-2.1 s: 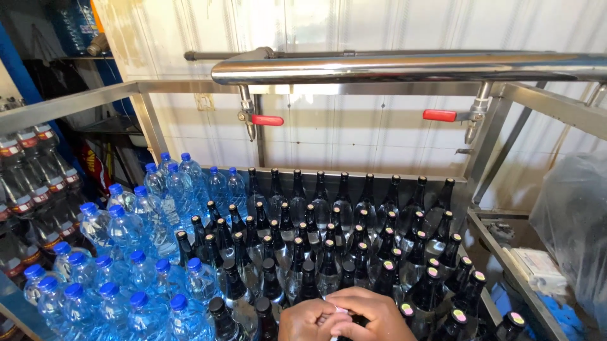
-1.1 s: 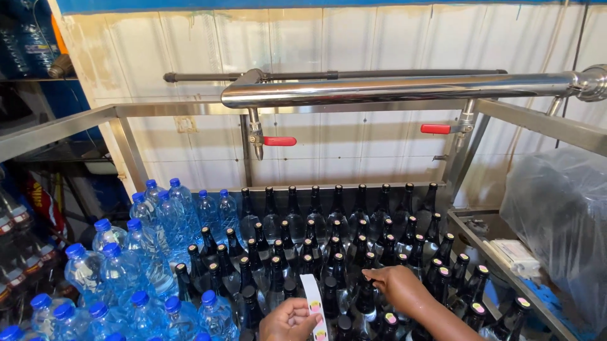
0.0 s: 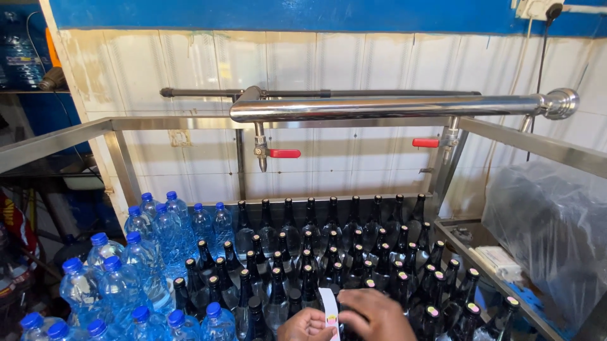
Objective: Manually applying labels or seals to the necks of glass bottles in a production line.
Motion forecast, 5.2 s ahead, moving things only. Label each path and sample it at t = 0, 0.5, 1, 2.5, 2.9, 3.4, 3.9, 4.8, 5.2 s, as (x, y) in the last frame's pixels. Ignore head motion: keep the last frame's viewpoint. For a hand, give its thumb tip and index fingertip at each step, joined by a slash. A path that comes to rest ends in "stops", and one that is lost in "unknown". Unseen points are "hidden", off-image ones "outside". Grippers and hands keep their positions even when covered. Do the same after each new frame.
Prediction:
white sticker backing strip: (330, 313) (325, 323) (320, 313) (296, 335) (268, 323) (251, 326) outside outside (227, 336)
round pink and yellow sticker: hidden hidden hidden hidden hidden hidden hidden outside (258, 299)
left hand: (337, 328)/(330, 321) (331, 330)/(318, 297) (319, 326)/(301, 297) (297, 339)/(300, 328) (273, 330)/(270, 321) (256, 328)/(249, 322) (256, 338)/(256, 336) outside (231, 338)/(229, 340)
right hand: (342, 313)/(339, 293) (331, 319)/(318, 322) (333, 304)/(325, 311) (295, 326)/(288, 324) (299, 301)/(294, 287) (312, 307)/(297, 292) outside/(239, 329) (239, 335)/(230, 340) (264, 312)/(254, 295)

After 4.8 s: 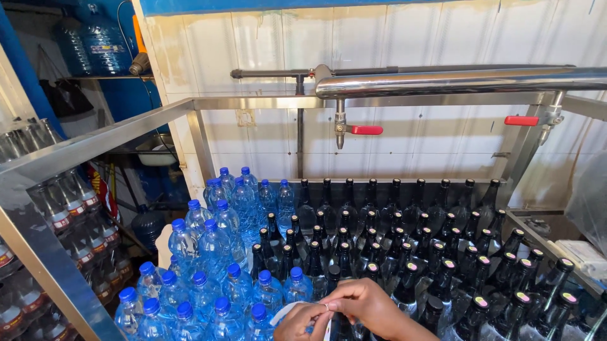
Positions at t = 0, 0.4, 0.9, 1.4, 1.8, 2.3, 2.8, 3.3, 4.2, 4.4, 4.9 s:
white sticker backing strip: (321, 317) (312, 299) (308, 299) (327, 311) (338, 326) (312, 298) (317, 301) (353, 333) (356, 308) (361, 308) (397, 323)
round pink and yellow sticker: (331, 306) (335, 270) stops
left hand: (330, 308)/(333, 308) (316, 301)/(314, 303) (313, 298)/(308, 300) (332, 310)/(331, 314) (341, 316)/(343, 313) (317, 303)/(318, 302) (322, 305)/(321, 307) (358, 330)/(356, 338) (362, 314)/(356, 323) (368, 315)/(361, 324) (408, 334)/(403, 320)
right hand: (329, 298)/(320, 302) (342, 282)/(332, 266) (349, 286)/(332, 269) (327, 327)/(322, 301) (347, 320)/(336, 305) (348, 302)/(342, 293) (346, 329)/(336, 304) (355, 335)/(349, 317) (387, 321)/(385, 302) (389, 321)/(383, 299) (405, 318)/(397, 307)

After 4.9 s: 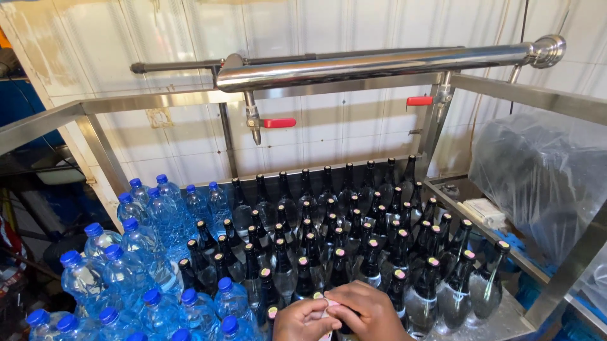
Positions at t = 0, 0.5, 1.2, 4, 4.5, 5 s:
white sticker backing strip: (326, 311) (324, 276) (329, 280) hidden hidden hidden
left hand: (339, 318)/(335, 304) (328, 290)/(327, 286) (336, 290)/(335, 289) unknown
right hand: (330, 306)/(323, 297) (354, 288)/(350, 275) (360, 309)/(346, 281) outside unknown

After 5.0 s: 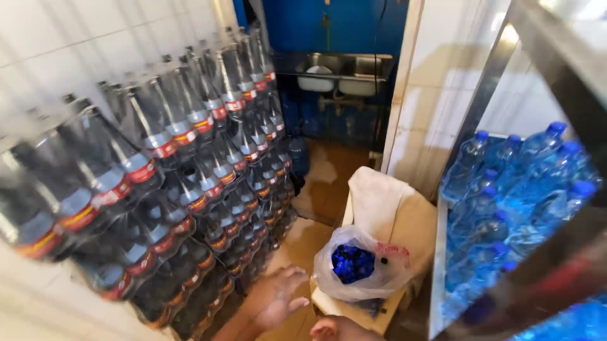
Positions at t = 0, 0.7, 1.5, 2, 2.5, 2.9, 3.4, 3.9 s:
cream plastic chair: (379, 242) (379, 242) (384, 217) (379, 245) (353, 326) outside outside outside
plastic bag of blue caps: (358, 263) (358, 263) (368, 230) (366, 262) (333, 322) outside outside outside
left hand: (311, 299)/(309, 276) (314, 224)/(309, 231) (360, 193)/(363, 192) unknown
right hand: (318, 322)/(313, 325) (407, 278)/(419, 275) (424, 222)/(435, 211) (397, 251)/(407, 245) outside outside outside outside

